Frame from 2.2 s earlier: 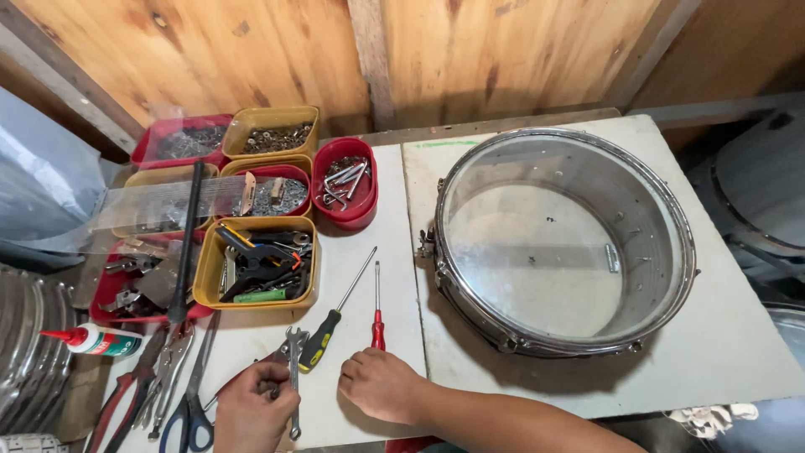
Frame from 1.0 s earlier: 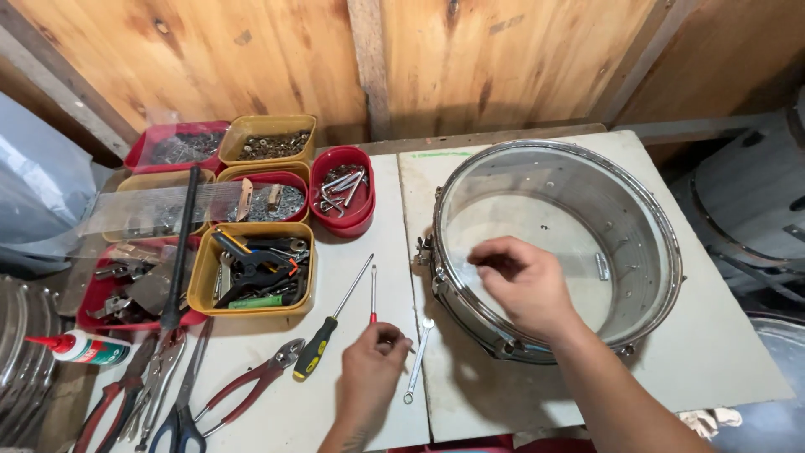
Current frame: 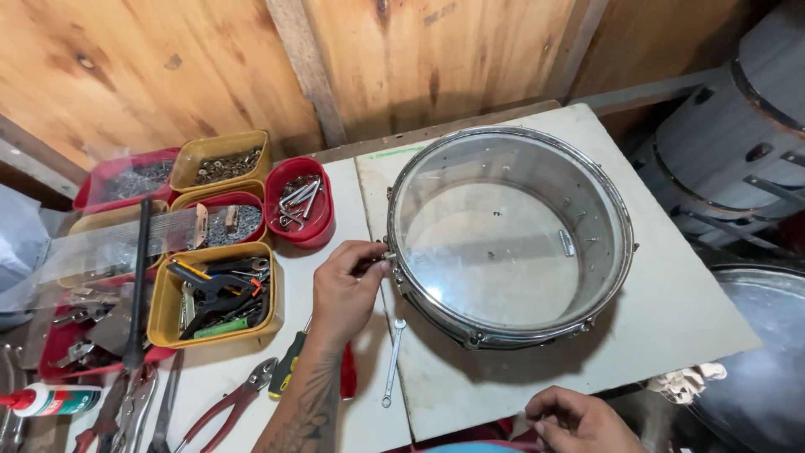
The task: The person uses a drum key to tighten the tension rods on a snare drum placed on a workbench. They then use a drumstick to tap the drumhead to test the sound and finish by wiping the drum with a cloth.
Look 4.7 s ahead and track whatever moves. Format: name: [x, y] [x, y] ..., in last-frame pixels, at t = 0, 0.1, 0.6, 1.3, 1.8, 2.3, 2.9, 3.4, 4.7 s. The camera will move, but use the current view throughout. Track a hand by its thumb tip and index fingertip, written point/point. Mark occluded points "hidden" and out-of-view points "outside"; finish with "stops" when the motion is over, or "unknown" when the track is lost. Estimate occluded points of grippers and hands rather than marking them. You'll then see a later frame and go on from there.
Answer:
silver combination wrench: [394, 362] [394, 362] [394, 362] [403, 347] [395, 365] [350, 382] [366, 364] [383, 333] [394, 290]
left hand: [383, 263]/[386, 250] [387, 261]/[391, 250] [401, 269]/[400, 257] [388, 381]/[391, 365] [381, 382]/[388, 379] [359, 357]/[357, 348] [373, 365]/[382, 353] [384, 342]/[394, 322] [408, 338]/[404, 292]
right hand: [538, 423]/[531, 417] [540, 426]/[530, 419] [535, 424]/[527, 422] [506, 427]/[499, 433] [508, 409]/[503, 405] [528, 210]/[510, 192] [518, 215]/[508, 201] [512, 232]/[504, 216] [517, 319]/[516, 306]

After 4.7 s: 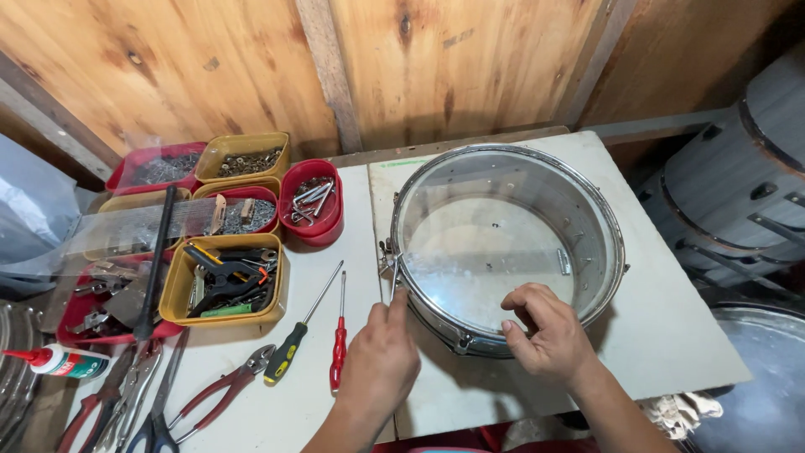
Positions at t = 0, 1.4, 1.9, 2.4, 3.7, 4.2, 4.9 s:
snare drum with clear head: [506, 249] [506, 249] [506, 249] [506, 249] [506, 249] [505, 255] [530, 239]
silver combination wrench: [394, 287] [360, 266] [380, 227] [407, 254] [422, 301] [396, 237] [577, 352]
left hand: [402, 332]/[403, 289] [331, 263]/[331, 264] [377, 201]/[377, 201] [473, 230]/[458, 225] [448, 330]/[459, 318] [425, 245]/[447, 222] [567, 349]/[561, 345]
right hand: [507, 322]/[507, 311] [583, 321]/[596, 319] [582, 321]/[596, 313] [580, 316]/[627, 291] [581, 317]/[616, 283] [582, 315]/[622, 283] [672, 181]/[660, 165]

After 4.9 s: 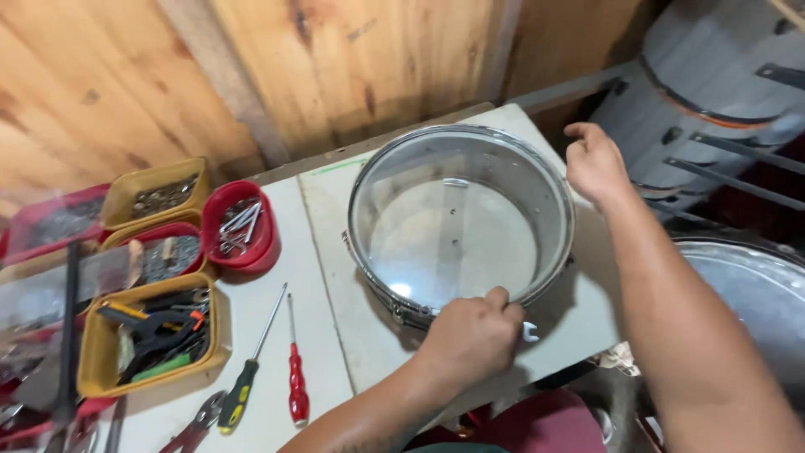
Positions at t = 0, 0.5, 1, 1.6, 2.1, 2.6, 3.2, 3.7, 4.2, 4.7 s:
silver combination wrench: [518, 331] [372, 314] [352, 336] [386, 315] [382, 303] [446, 342] [435, 325] [446, 321] [418, 342] [385, 349]
small metal drum key: hidden [526, 306] [500, 320] [446, 309] [401, 299] [396, 313] [399, 308] [398, 311] [393, 314] [366, 307]
left hand: [508, 330]/[502, 327] [388, 308]/[387, 295] [364, 334]/[363, 325] [397, 312]/[395, 297] [401, 303]/[387, 287] [481, 380]/[478, 372] [470, 356]/[459, 357] [511, 338]/[471, 336] [460, 376]/[444, 354] [403, 381]/[384, 351]
right hand: [581, 145]/[570, 131] [541, 326]/[519, 311] [504, 335]/[502, 322] [509, 334]/[520, 311] [499, 340]/[505, 322] [569, 206]/[585, 199] [570, 209]/[574, 207] [575, 211]/[574, 208] [570, 211]/[572, 208] [544, 275]/[550, 258]

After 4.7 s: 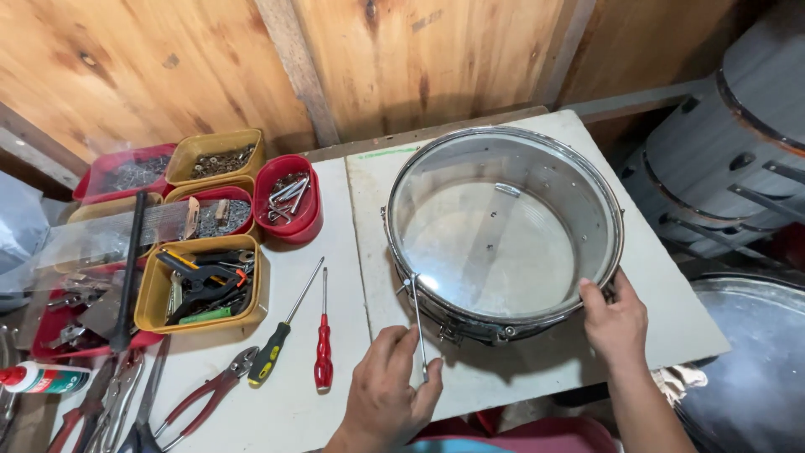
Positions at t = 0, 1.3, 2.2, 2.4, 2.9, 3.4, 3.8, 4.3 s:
snare drum with clear head: [503, 232] [509, 230] [509, 230] [510, 229] [517, 228] [535, 228] [547, 225] [547, 225]
silver combination wrench: [420, 327] [426, 260] [406, 323] [380, 315] [410, 325] [539, 357] [521, 353] [533, 336]
small metal drum key: [407, 284] [406, 277] [411, 281] [413, 283] [446, 306] [553, 324] [538, 323] [534, 313]
left hand: [434, 360]/[420, 328] [474, 251]/[464, 230] [407, 361]/[399, 320] [362, 342]/[371, 323] [382, 349]/[397, 339] [520, 413]/[510, 406] [496, 389]/[492, 390] [555, 371]/[531, 360]
right hand: [588, 282]/[595, 267] [591, 282]/[604, 257] [592, 280]/[606, 255] [593, 281]/[605, 255] [612, 255]/[623, 231] [629, 203]/[649, 178] [538, 322]/[534, 308] [534, 319]/[533, 312]

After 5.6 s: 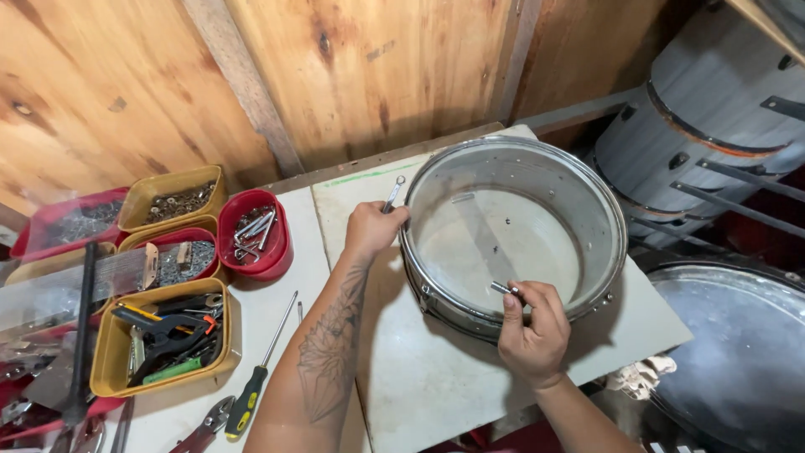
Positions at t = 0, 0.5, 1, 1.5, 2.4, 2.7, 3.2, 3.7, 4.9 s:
snare drum with clear head: [513, 235] [467, 209] [469, 219] stops
silver combination wrench: [392, 198] [417, 309] [451, 335] [452, 333] [575, 292] [563, 301] [553, 326] [551, 325] [536, 226]
small metal drum key: [503, 289] [550, 246] [541, 284] [534, 288] [545, 281] [545, 281] [551, 282] [551, 283] [564, 268]
left hand: [403, 212]/[395, 228] [436, 309]/[421, 287] [460, 348]/[455, 331] [442, 350]/[452, 340] [445, 333]/[427, 335] [452, 322]/[424, 335] [450, 320]/[421, 330] [388, 274]/[382, 257] [397, 273]/[396, 267]
right hand: [512, 296]/[512, 287] [558, 251]/[551, 239] [582, 301]/[544, 280] [566, 309]/[534, 289] [580, 306]/[578, 286] [564, 324]/[565, 290] [531, 385]/[539, 355] [544, 382]/[542, 356] [508, 212]/[513, 206]

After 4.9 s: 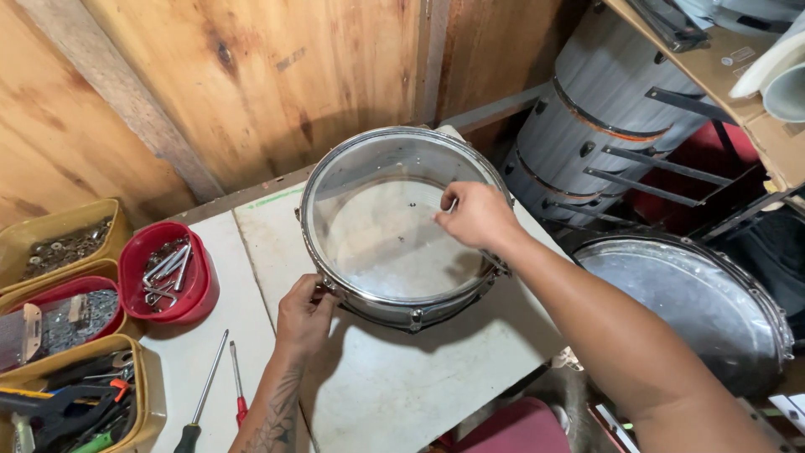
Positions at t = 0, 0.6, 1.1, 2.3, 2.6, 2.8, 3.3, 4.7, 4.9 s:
snare drum with clear head: [405, 228] [403, 229] [402, 231] [404, 253] stops
silver combination wrench: [468, 229] [493, 249] [499, 243] [535, 245] [534, 231] [545, 225] [527, 300] [537, 294] [538, 293]
small metal drum key: [498, 267] [504, 273] [499, 271] [521, 235] [520, 227] [523, 230] [506, 299] stops
left hand: [336, 294]/[335, 288] [332, 296]/[335, 287] [325, 306]/[329, 290] [398, 362]/[389, 358] [404, 363]/[396, 357] [406, 363]/[399, 356] [411, 358]/[405, 354] [309, 195]/[308, 212] [310, 195]/[308, 218]
right hand: [439, 219]/[444, 212] [485, 246]/[470, 222] [493, 243]/[484, 218] [542, 257]/[561, 280] [517, 227]/[525, 226] [530, 223]/[528, 231] [510, 305]/[503, 289] [559, 297]/[553, 287] [561, 296]/[556, 287]

